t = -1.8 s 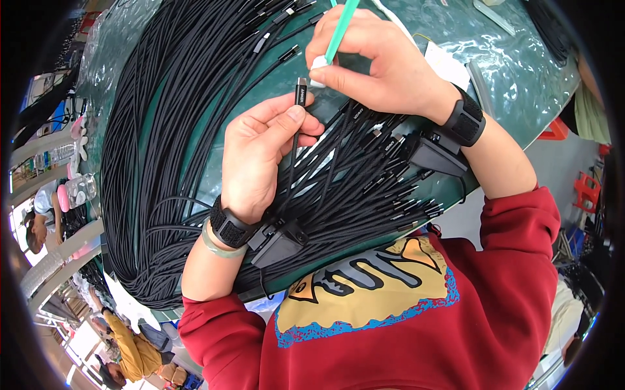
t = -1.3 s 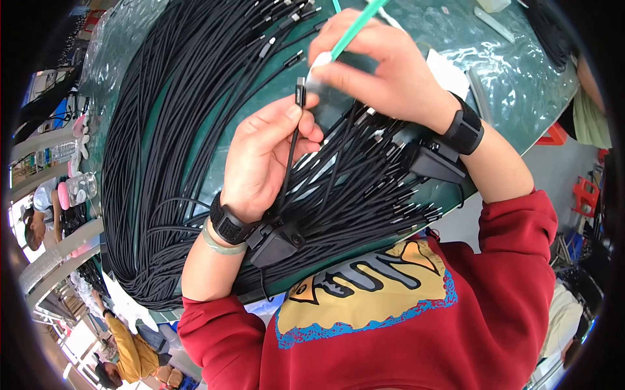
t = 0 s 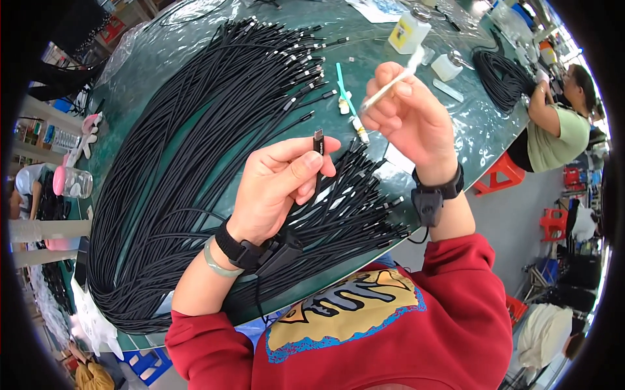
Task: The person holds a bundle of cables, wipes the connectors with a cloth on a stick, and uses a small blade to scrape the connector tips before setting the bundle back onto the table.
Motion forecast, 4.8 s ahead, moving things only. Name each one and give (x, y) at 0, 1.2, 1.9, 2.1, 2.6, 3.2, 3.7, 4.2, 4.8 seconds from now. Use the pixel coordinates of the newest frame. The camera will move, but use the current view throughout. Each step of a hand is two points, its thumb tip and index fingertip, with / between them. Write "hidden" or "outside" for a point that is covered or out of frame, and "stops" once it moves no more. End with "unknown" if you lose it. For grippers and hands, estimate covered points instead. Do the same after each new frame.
small blade with white wrapped handle: (391, 85) (381, 119) (378, 120) (378, 121) (377, 121) (377, 123) (374, 128) (381, 134) (377, 150)
black cable with metal connector: (318, 171) (316, 168) (315, 168) (314, 168) (311, 169) (312, 169) (308, 167) stops
left hand: (315, 156)/(333, 141) (321, 162)/(321, 146) (318, 160)/(317, 147) (316, 160)/(316, 146) (315, 158)/(310, 145) (317, 160)/(311, 148) (312, 155)/(306, 143) stops
right hand: (406, 81)/(382, 82) (359, 107)/(349, 119) (357, 106)/(350, 119) (358, 109)/(351, 121) (357, 108)/(349, 120) (355, 109)/(346, 120) (346, 122)/(338, 126) (351, 132)/(341, 123) (335, 149)/(334, 143)

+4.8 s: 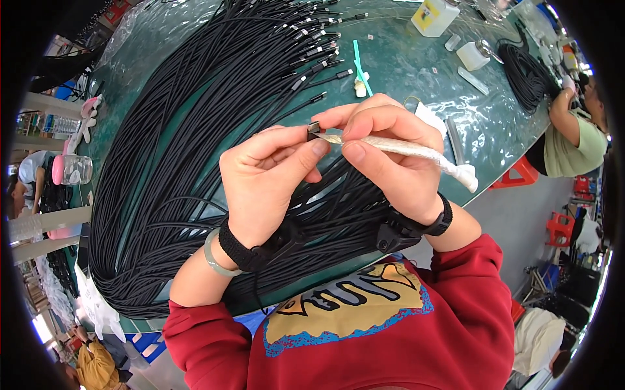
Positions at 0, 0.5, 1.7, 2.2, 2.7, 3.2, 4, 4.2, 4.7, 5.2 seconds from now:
green stick with white cloth tip: (362, 77) (362, 77) (362, 77) (362, 77) (362, 77) (362, 77) (362, 77) (362, 77) (409, 69) (389, 93)
small blade with white wrapped handle: (398, 147) (403, 148) (414, 134) (412, 144) (416, 142) (421, 132) (410, 60) (426, 88) (432, 95) (432, 95)
black cable with metal connector: (314, 156) (317, 157) (320, 154) (322, 158) (322, 157) (323, 156) (327, 165) (333, 162) (325, 157) (326, 158)
left hand: (319, 148)/(316, 130) (318, 150)/(316, 132) (314, 141)/(326, 120) (317, 145)/(326, 121) (316, 144)/(328, 122) (315, 140)/(334, 127) (325, 141)/(342, 132) (333, 141)/(349, 131) (327, 140)/(341, 126) (328, 142)/(341, 130)
right hand: (349, 145)/(348, 138) (348, 145)/(348, 140) (362, 130)/(357, 126) (354, 138)/(351, 132) (358, 137)/(354, 134) (366, 127)/(359, 129) (389, 86)/(397, 97) (424, 88)/(439, 92) (379, 94)/(382, 96) (353, 100)/(363, 89)

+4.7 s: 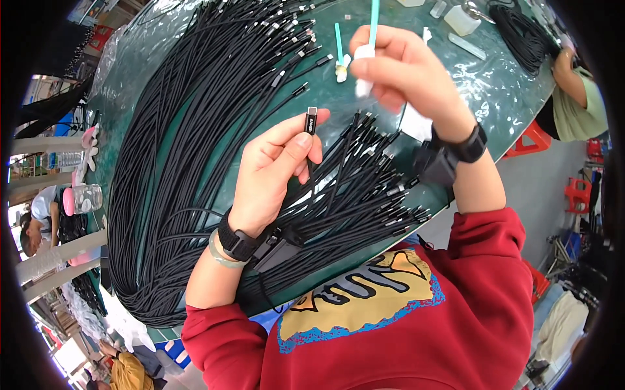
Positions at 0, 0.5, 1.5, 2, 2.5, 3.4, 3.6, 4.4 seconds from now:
green stick with white cloth tip: (371, 41) (352, 73) (341, 68) (339, 79) (338, 83) (339, 84) (341, 78) (335, 76)
black cable with metal connector: (310, 151) (311, 151) (311, 151) (310, 158) (310, 159) (315, 161) (316, 160) (308, 164)
left hand: (307, 133)/(322, 115) (310, 135)/(324, 119) (308, 133)/(326, 123) (318, 142)/(313, 136) (317, 138)/(316, 134) (318, 145)/(317, 131) (318, 146)/(316, 133) (305, 132)/(321, 124)
right hand: (354, 75)/(360, 76) (325, 87)/(334, 73) (330, 81)/(342, 68) (314, 107)/(323, 93) (318, 104)/(324, 86) (316, 115)/(323, 99) (314, 117)/(322, 102) (318, 101)/(325, 87)

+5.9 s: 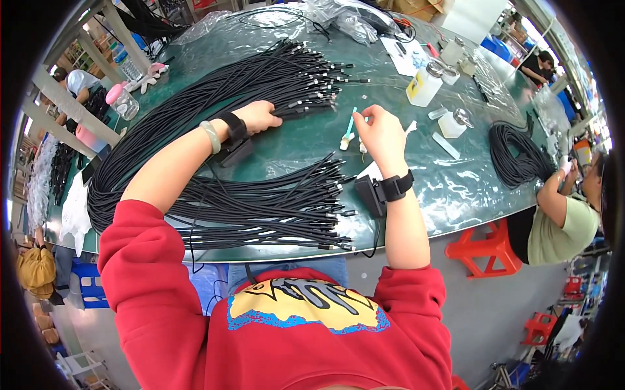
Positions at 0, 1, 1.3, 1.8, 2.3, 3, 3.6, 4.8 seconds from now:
bundle of black cables: (278, 112) (270, 128) (260, 105) (267, 104) (261, 117) (257, 110) (268, 112) (215, 108)
left hand: (279, 122)/(271, 125) (282, 147)/(283, 163) (276, 122)/(283, 139) (286, 126)/(290, 142) (279, 122)/(282, 138) (270, 112)/(286, 121) (272, 119)/(280, 116) (225, 110)/(223, 133)
right hand: (357, 116)/(367, 117) (349, 61)/(322, 59) (311, 24)/(297, 20) (292, 38)/(284, 40) (243, 58)/(249, 57) (278, 107)/(276, 95) (276, 113)/(274, 103) (450, 53)/(441, 41)

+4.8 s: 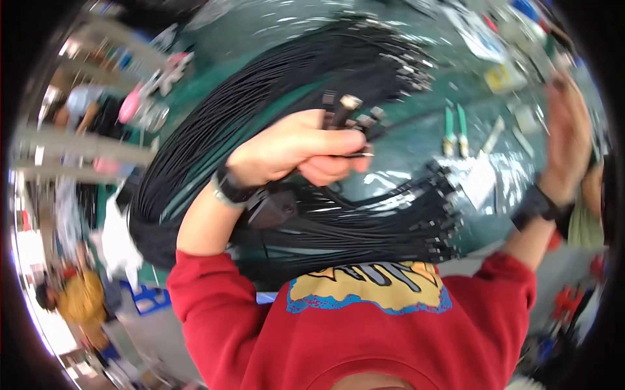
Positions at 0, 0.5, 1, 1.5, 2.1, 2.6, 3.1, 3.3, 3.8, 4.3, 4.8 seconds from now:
bundle of black cables: (340, 132) (276, 159) (253, 179) (231, 183) (223, 178) (179, 180) (197, 172) (222, 179) (203, 170) (202, 156) (214, 151)
black cable with metal connector: (459, 103) (375, 165) (360, 131) (497, 69) (260, 154) outside outside outside outside outside outside
left hand: (362, 138)/(358, 170) (292, 163)/(294, 186) (264, 180)/(269, 205) (243, 182)/(245, 205) (227, 177)/(237, 203) (179, 176)/(198, 196) (194, 167)/(213, 192) (223, 172)/(233, 201) (200, 154)/(217, 188) (202, 148)/(216, 168) (209, 155)/(219, 174)

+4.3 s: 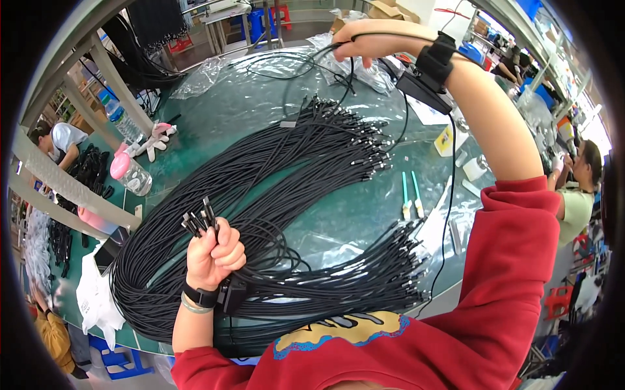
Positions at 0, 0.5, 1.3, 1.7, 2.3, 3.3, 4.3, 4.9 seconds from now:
bundle of black cables: (207, 231) (214, 227) (213, 228) (214, 224) (230, 216) (318, 185) (319, 199) (336, 206)
black cable with metal connector: (317, 55) (337, 72) (302, 86) (323, 72) (235, 116) stops
black cable with metal connector: hidden hidden hidden hidden hidden (363, 200) (351, 206) (382, 213)
left hand: (206, 224)/(219, 242) (210, 231)/(218, 247) (214, 226)/(221, 243) (215, 223)/(222, 240) (240, 218)/(255, 223) (337, 179)/(343, 173) (350, 202)/(349, 189) (356, 195)/(366, 193)
right hand: (337, 58)/(341, 58) (324, 30)/(326, 20) (345, 90)/(331, 97) (318, 11)/(315, 22) (292, 187)/(280, 173) (360, 206)/(354, 214) (351, 225)/(348, 222) (350, 218)/(345, 222)

